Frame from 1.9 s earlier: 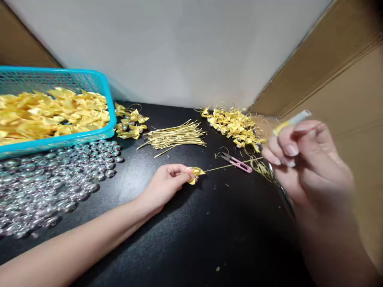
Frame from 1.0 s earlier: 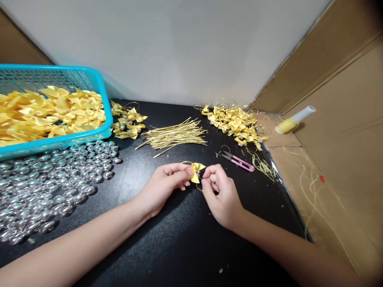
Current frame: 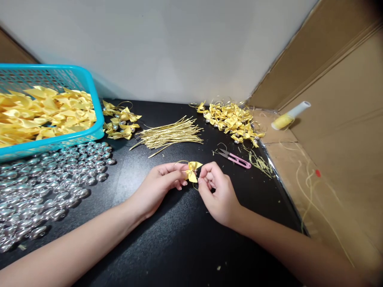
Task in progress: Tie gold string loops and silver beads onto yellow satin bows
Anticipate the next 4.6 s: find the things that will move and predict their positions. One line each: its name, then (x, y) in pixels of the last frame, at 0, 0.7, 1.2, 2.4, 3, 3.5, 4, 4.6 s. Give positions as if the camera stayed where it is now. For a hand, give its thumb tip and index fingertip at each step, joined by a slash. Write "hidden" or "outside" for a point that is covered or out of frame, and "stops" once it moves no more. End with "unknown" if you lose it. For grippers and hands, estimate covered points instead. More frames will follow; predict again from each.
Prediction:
left hand: (191, 174)/(192, 172) (192, 172)/(193, 167) (191, 171)/(193, 166) (191, 173)/(187, 174) (194, 178)/(187, 178) (194, 178)/(188, 179) stops

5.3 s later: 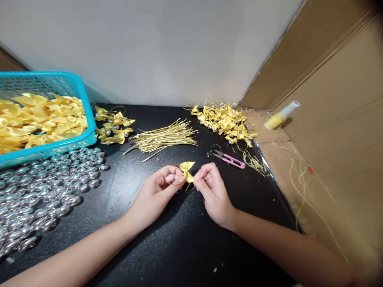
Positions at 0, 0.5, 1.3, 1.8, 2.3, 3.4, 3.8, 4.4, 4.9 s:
left hand: (188, 178)/(182, 181) (186, 177)/(182, 180) (184, 174)/(182, 183) (184, 174)/(181, 184) (188, 177)/(182, 187) (181, 175)/(179, 178) (179, 181)/(179, 178) (178, 174)/(179, 173) (178, 175)/(180, 177)
right hand: (197, 178)/(201, 180) (197, 177)/(202, 180) (197, 176)/(203, 179) (196, 176)/(202, 179) (195, 177)/(202, 180) (189, 181)/(187, 185) (189, 181)/(187, 185) (191, 179)/(190, 183) (193, 179)/(191, 184)

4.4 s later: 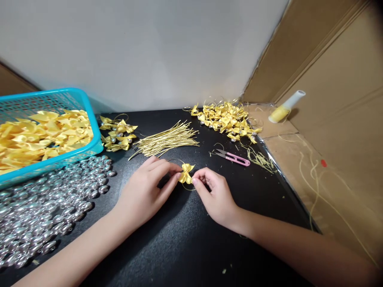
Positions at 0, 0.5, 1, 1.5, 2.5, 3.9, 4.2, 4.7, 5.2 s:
left hand: (180, 176)/(181, 175) (180, 177)/(182, 179) (182, 179)/(182, 181) (182, 180)/(182, 184) (186, 185)/(187, 184) (184, 178)/(185, 177) (183, 176)/(183, 175) (186, 180)/(186, 178) (187, 179)/(185, 176)

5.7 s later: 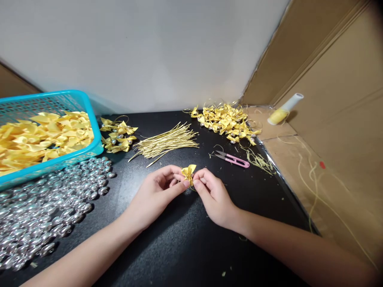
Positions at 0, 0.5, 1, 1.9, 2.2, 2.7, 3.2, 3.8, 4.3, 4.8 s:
left hand: (190, 182)/(185, 181) (187, 177)/(185, 176) (183, 174)/(182, 172) (184, 174)/(183, 172) (185, 176)/(185, 173) (189, 180)/(187, 177) (187, 184)/(187, 183) (184, 181)/(185, 184) (184, 179)/(184, 184) (186, 182)/(188, 182)

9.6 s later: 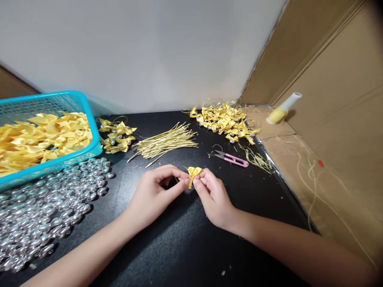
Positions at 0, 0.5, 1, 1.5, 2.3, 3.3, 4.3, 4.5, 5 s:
left hand: (187, 180)/(190, 183) (185, 179)/(186, 184) (186, 182)/(191, 181) (186, 180)/(187, 184) (183, 180)/(183, 186) (182, 180)/(180, 187) (185, 181)/(182, 182) (185, 182)/(185, 181) (185, 180)/(186, 184)

